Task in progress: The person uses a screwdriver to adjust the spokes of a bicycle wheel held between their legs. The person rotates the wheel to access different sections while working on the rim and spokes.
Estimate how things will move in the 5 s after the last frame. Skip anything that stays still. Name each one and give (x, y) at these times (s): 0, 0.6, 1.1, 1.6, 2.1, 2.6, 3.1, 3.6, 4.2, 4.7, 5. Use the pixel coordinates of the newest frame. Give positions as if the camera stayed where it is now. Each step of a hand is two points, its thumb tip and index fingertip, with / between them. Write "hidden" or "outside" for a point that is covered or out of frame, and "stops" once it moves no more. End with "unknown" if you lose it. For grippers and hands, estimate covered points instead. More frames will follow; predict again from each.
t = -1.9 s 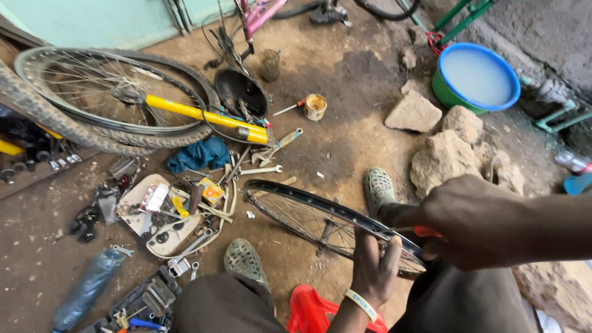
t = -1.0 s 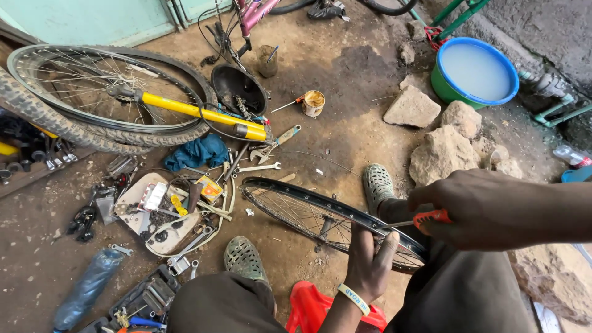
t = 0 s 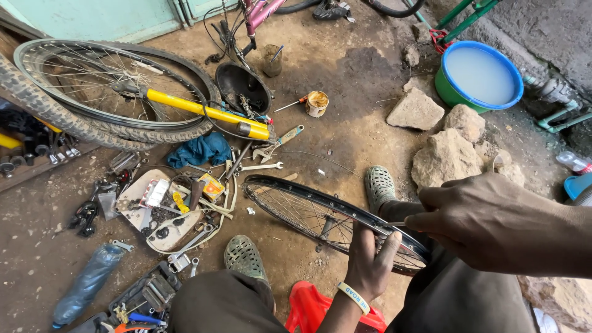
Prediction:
orange-handled screwdriver: (426, 224) (428, 230) (428, 229) (435, 233) (441, 229) (429, 238) (436, 228) (431, 226) (426, 230) (428, 225) (439, 233)
left hand: (394, 233)/(386, 224) (400, 236)/(390, 222) (403, 238)/(392, 221) (408, 242)/(394, 220) (406, 242)/(389, 215) (405, 241)/(392, 227) (399, 239)/(387, 224) (399, 239)/(386, 221) (404, 242)/(391, 224) stops
right hand: (433, 230)/(413, 229) (426, 235)/(404, 229) (437, 235)/(411, 240) (437, 242)/(418, 255) (423, 223)/(414, 231) (445, 246)/(404, 231) (443, 240)/(420, 239) (439, 238)/(413, 240) (447, 240)/(414, 240) (475, 236)/(410, 226) (430, 230)/(406, 232)

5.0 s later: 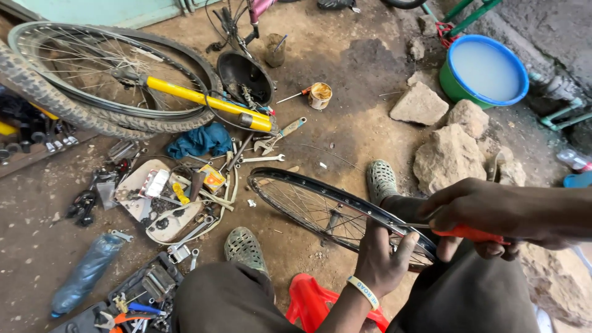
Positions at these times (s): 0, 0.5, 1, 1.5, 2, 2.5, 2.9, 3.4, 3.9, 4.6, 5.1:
orange-handled screwdriver: (450, 230) (439, 225) (443, 230) (451, 230) (442, 226) (433, 228) (432, 233) (440, 230) (448, 231) (443, 227) (439, 228)
right hand: (441, 227)/(414, 229) (463, 228)/(435, 224) (439, 242)/(425, 247) (453, 247)/(432, 237) (449, 234)/(455, 239) (453, 236)/(445, 244) (455, 234)/(444, 244) (475, 235)/(432, 239) (442, 242)/(414, 240) (449, 236)/(426, 237) (439, 246)/(437, 247)

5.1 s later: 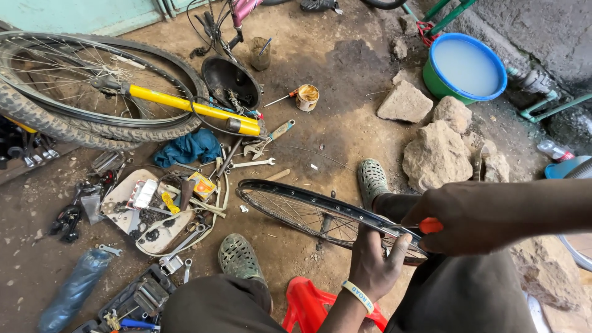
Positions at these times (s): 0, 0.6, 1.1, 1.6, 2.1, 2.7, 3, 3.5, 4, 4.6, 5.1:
orange-handled screwdriver: (429, 226) (433, 221) (425, 225) (429, 229) (435, 228) (432, 220) (432, 227) (432, 224) (431, 215) (429, 222) (408, 214)
left hand: (405, 236)/(387, 218) (405, 235)/(389, 216) (406, 237)/(389, 218) (410, 240)/(393, 223) (408, 235)/(392, 209) (407, 236)/(389, 214) (404, 236)/(385, 217) (401, 237)/(383, 221) (396, 232)/(377, 232) (365, 236)/(366, 235) (369, 235)/(369, 234)
right hand: (430, 243)/(428, 245) (427, 224)/(414, 234) (433, 228)/(408, 229) (435, 237)/(408, 236) (459, 229)/(403, 217) (456, 226)/(414, 210) (426, 231)/(428, 244) (429, 236)/(377, 205) (422, 219)/(413, 218) (421, 226)/(411, 221) (411, 227)/(421, 229)

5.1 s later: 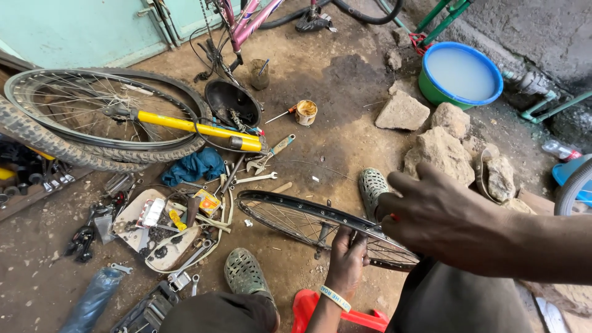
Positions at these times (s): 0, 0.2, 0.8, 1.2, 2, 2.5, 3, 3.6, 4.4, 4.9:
black spoked bicycle wheel without tire: (328, 230) (328, 230) (331, 231) (334, 234) (319, 234) (335, 249) (323, 253) (324, 262) (326, 271) (332, 274)
orange-handled screwdriver: (393, 217) (401, 222) (406, 236) (452, 248) (382, 243) (397, 259) (424, 275) (419, 285) (434, 318) (436, 321)
left hand: (364, 241)/(364, 240) (363, 240)/(361, 239) (361, 242)/(359, 237) (360, 241)/(357, 240) (317, 237)/(295, 225) (335, 224)/(343, 231) (359, 261)/(316, 231) (378, 273)/(366, 275) (392, 293)/(379, 294) (389, 296)/(378, 307)
right hand: (397, 230)/(406, 231) (417, 232)/(396, 232) (405, 244)/(418, 241) (445, 254)/(457, 246) (385, 253)/(385, 245) (398, 271)/(398, 259) (421, 284)/(426, 277) (417, 298)/(418, 285) (432, 328)/(434, 323) (435, 332)/(437, 322)

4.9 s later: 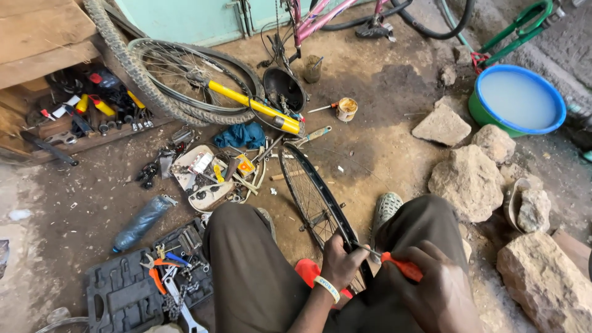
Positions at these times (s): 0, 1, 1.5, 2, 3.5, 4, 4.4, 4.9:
black spoked bicycle wheel without tire: (325, 219) (324, 212) (320, 203) (318, 204) (323, 209) stops
orange-handled screwdriver: (391, 260) (385, 257) (382, 243) (383, 243) (395, 261) (385, 259) (396, 269) (394, 262)
left hand: (365, 247)/(354, 252) (367, 236)/(351, 240) (363, 226)/(348, 232) (362, 228)/(350, 232) (363, 242)/(356, 244) (362, 244)/(357, 243) (364, 245)/(356, 250) (366, 244)/(357, 250)
right hand: (387, 267)/(392, 262) (381, 259)/(375, 251) (381, 246)/(373, 240) (381, 242)/(374, 243) (380, 247)/(377, 249) (402, 277)/(388, 270) (387, 258)/(378, 261) (389, 266)/(383, 259)

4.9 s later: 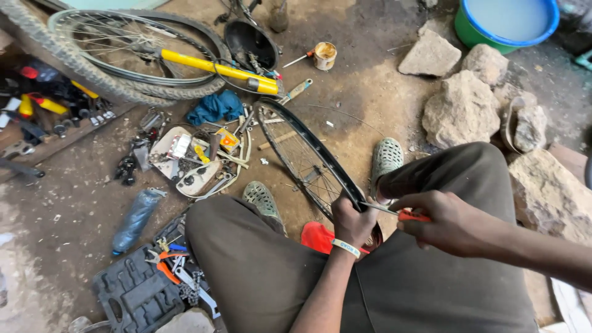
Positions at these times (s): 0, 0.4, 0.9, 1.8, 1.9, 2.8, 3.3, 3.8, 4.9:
orange-handled screwdriver: (404, 216) (413, 224) (413, 225) (412, 227) (413, 227) (410, 220) (416, 236) (403, 222) (416, 239)
right hand: (399, 221)/(391, 214) (404, 218)/(385, 218) (403, 217)/(386, 216) (400, 217)/(386, 221) (401, 217)/(385, 221) (405, 229)/(386, 213) stops

